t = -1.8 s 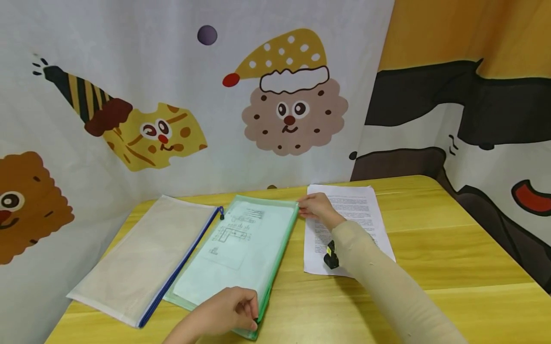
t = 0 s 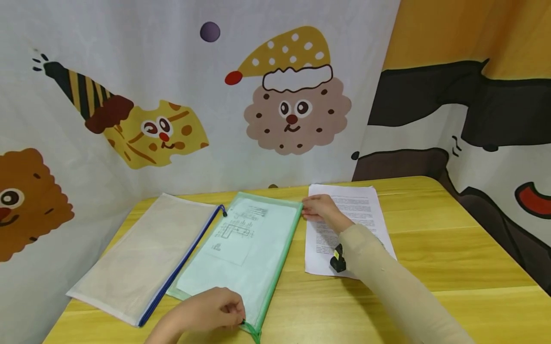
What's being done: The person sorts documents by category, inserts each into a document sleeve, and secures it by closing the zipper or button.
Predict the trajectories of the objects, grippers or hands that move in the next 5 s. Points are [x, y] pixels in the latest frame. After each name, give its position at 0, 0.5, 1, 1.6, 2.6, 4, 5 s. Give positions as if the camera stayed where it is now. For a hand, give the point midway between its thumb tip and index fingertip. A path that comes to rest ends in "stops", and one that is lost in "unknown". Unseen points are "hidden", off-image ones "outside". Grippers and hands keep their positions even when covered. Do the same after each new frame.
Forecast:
left hand: [243, 324] [242, 296] [195, 253] [177, 265] [164, 260] [166, 262] [168, 255]
right hand: [305, 202] [311, 203] [324, 205] [335, 207] [356, 209] [383, 241] [386, 212]

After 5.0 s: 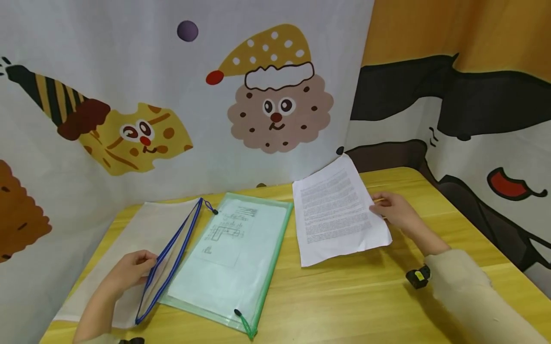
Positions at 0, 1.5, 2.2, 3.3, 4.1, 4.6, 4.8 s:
clear document sleeve with blue zipper: [133, 256] [156, 257] [165, 257] [169, 258] [173, 261] stops
printed white text document: [337, 212] [282, 222] [272, 240] [246, 239] [234, 245] [227, 249] [223, 250]
left hand: [157, 263] [182, 257] [193, 258] [205, 256] [210, 253] stops
right hand: [372, 204] [318, 206] [305, 217] [286, 222] [270, 229] [263, 234] [259, 235]

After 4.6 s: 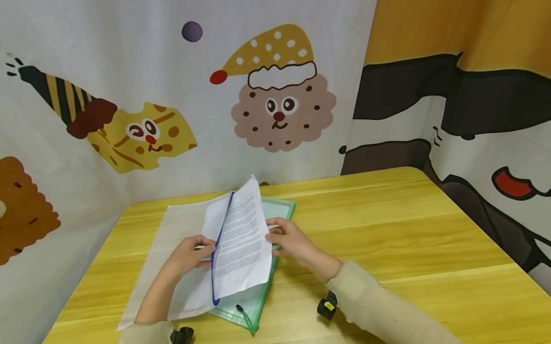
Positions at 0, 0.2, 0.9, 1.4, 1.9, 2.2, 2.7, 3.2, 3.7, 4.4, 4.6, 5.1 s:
clear document sleeve with blue zipper: [179, 257] [179, 257] [181, 258] [182, 258] [181, 258] [180, 258] [178, 261] [178, 262] [177, 266] [173, 270] stops
printed white text document: [230, 246] [226, 247] [207, 254] [197, 256] [186, 258] [181, 259] [177, 262] [177, 263] [176, 267] [172, 270] stops
left hand: [215, 251] [215, 250] [217, 251] [217, 252] [215, 251] [214, 252] [210, 255] [210, 256] [210, 267] [236, 229] [240, 222] [244, 223]
right hand: [265, 231] [261, 233] [240, 241] [227, 244] [218, 252] [213, 258] [233, 216] [237, 193] [237, 199] [236, 203] stops

